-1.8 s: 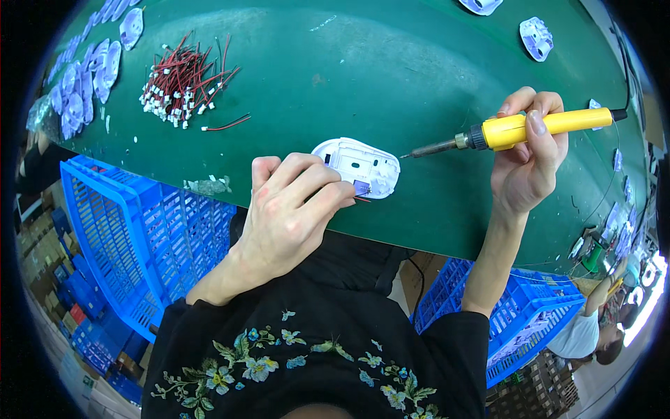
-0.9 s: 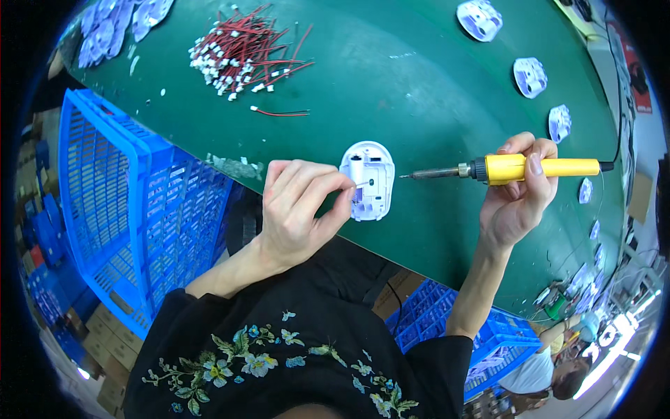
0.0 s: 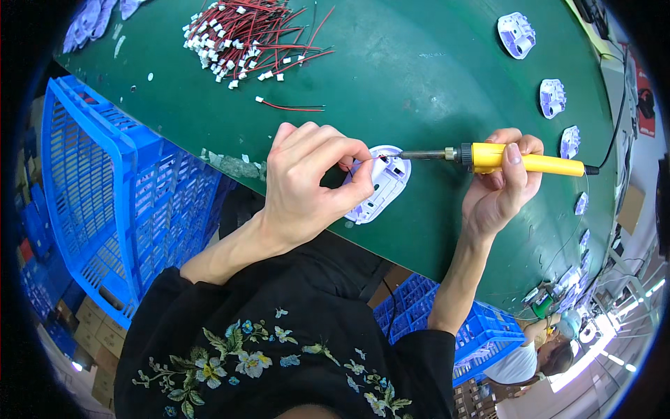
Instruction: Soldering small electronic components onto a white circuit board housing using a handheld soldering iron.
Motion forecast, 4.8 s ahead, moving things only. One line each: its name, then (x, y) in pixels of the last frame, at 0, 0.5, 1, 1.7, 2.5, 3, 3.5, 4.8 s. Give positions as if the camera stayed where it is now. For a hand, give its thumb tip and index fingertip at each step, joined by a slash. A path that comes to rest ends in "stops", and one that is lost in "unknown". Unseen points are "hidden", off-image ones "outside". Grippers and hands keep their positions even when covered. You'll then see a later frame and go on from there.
yellow soldering iron: (492, 157) (488, 158) (487, 162) (485, 168) (493, 171) (521, 185) (545, 199) (531, 203)
white-lilac plastic mouse housing: (379, 184) (378, 185) (378, 184) (378, 184) (376, 184) (378, 184) (119, 158) hidden
right hand: (508, 149)/(521, 146) (501, 148)/(520, 146) (500, 152)/(522, 148) (500, 160)/(524, 157) (510, 168)/(529, 159) unknown

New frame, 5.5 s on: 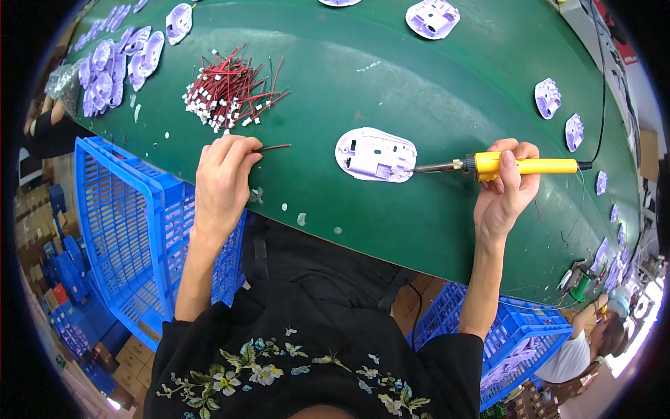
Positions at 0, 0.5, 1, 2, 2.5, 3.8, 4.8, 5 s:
yellow soldering iron: (492, 164) (478, 166) (477, 168) (474, 167) (471, 165) hidden hidden (481, 162)
red and black wire with white connector: (263, 149) (316, 172) (366, 183) (360, 179) stops
left hand: (255, 158)/(253, 146) (306, 178)/(305, 170) (354, 189)/(356, 182) (353, 188)/(348, 176) (353, 189)/(348, 177) (354, 194)/(352, 183) (351, 190)/(349, 180) (348, 192)/(349, 182)
right hand: (504, 153)/(518, 156) (486, 153)/(508, 154) (481, 157)/(509, 156) stops

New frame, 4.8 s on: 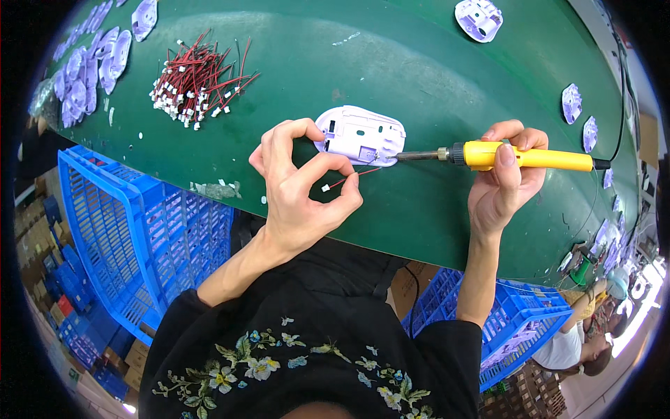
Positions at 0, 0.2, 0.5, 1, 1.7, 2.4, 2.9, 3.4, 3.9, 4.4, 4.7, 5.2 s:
yellow soldering iron: hidden (489, 153) (496, 156) (454, 111) (438, 109) (436, 108) (437, 109) (439, 112) (474, 117) (500, 139) (533, 164) (541, 154)
white-lilac plastic mouse housing: (360, 135) (359, 136) (356, 155) (345, 166) (333, 165) (333, 165) (333, 165) (333, 165) (335, 163) (228, 195) (67, 236) hidden
white-lilac plastic mouse housing: hidden hidden hidden outside outside outside outside outside outside outside outside (466, 15)
red and black wire with white connector: (351, 176) (352, 178) (360, 209) (337, 189) (303, 161) (302, 157) (303, 154) (307, 156) hidden hidden hidden hidden
left hand: (344, 183)/(340, 173) (341, 186)/(340, 176) (338, 214)/(351, 204) (328, 199)/(322, 191) (308, 160)/(302, 155) (304, 158)/(298, 151) (304, 156)/(298, 149) (306, 157)/(299, 152) (312, 154)/(304, 150) (231, 203)/(222, 200) (61, 255)/(55, 257) (448, 28)/outside

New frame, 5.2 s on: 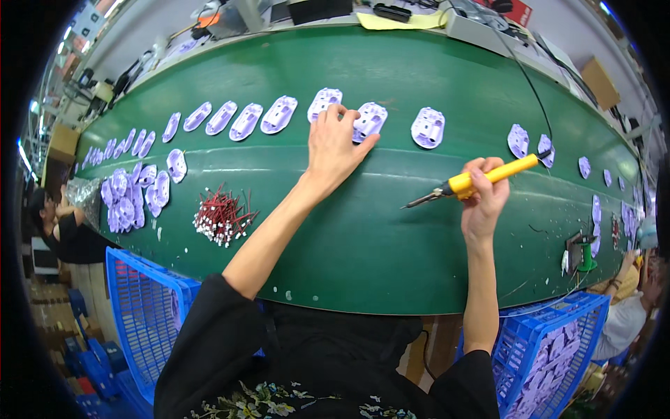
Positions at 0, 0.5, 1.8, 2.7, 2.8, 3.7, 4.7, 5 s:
yellow soldering iron: (466, 181) (454, 190) (402, 185) (387, 200) (386, 199) (378, 204) stops
white-lilac plastic mouse housing: (367, 122) (320, 225) (327, 230) (307, 223) stops
left hand: (369, 133)/(355, 117) (315, 245)/(317, 226) (223, 214)/(223, 210) (314, 254)/(308, 248) stops
right hand: (473, 170)/(485, 169) (464, 176)/(473, 172) (381, 178)/(402, 172) (395, 182)/(404, 180) (393, 182)/(403, 179) (378, 191)/(400, 181) stops

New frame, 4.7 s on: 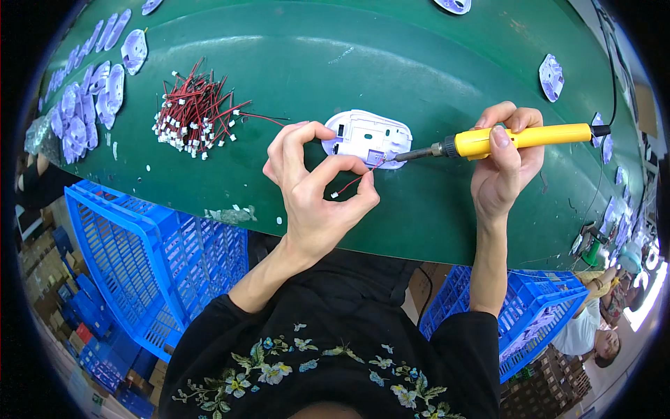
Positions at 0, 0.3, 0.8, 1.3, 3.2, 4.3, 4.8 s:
yellow soldering iron: (477, 142) (477, 140) (499, 142) (512, 130) (453, 144) (447, 145) (475, 123)
white-lilac plastic mouse housing: (367, 139) (364, 137) (365, 146) (372, 161) (371, 177) stops
red and black wire with white connector: (359, 177) (357, 175) (360, 182) hidden (335, 189) (331, 186) hidden
left hand: (358, 181)/(354, 174) (357, 177)/(352, 170) (365, 181)/(356, 177) (357, 178)/(351, 173) (337, 184)/(327, 180) (331, 183)/(323, 178) (311, 180)/(305, 179)
right hand: (490, 129)/(514, 125) (489, 126)/(514, 122) (517, 133)/(520, 135) (532, 117)/(527, 120) (465, 135)/(493, 126) (461, 134)/(492, 126) (457, 107)/(486, 104)

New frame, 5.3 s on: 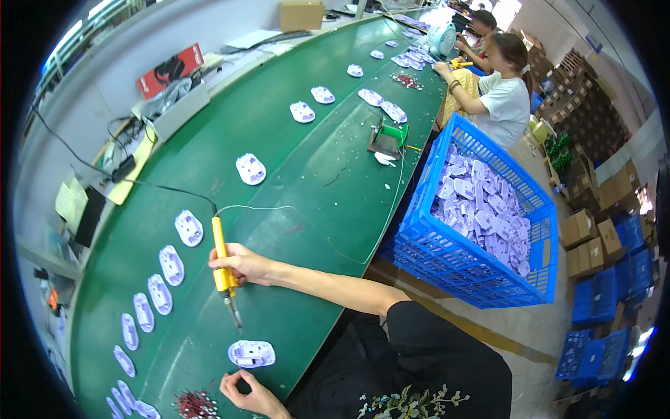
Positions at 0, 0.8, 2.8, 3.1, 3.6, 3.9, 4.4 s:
yellow soldering iron: (222, 267) (276, 222) (279, 217) (279, 225) (277, 229) (272, 222) (277, 210)
white-lilac plastic mouse housing: (251, 353) (251, 353) (255, 355) (254, 364) (236, 414) outside hidden
left hand: (244, 374)/(243, 378) (249, 365)/(248, 371) (257, 368)/(254, 372) (262, 377)/(258, 381) (242, 417)/(240, 417) outside outside
right hand: (210, 262)/(213, 262) (267, 206)/(276, 191) (267, 223)/(269, 208) (268, 229)/(275, 216) (262, 234)/(271, 221) (254, 232)/(273, 212) (251, 215)/(269, 202)

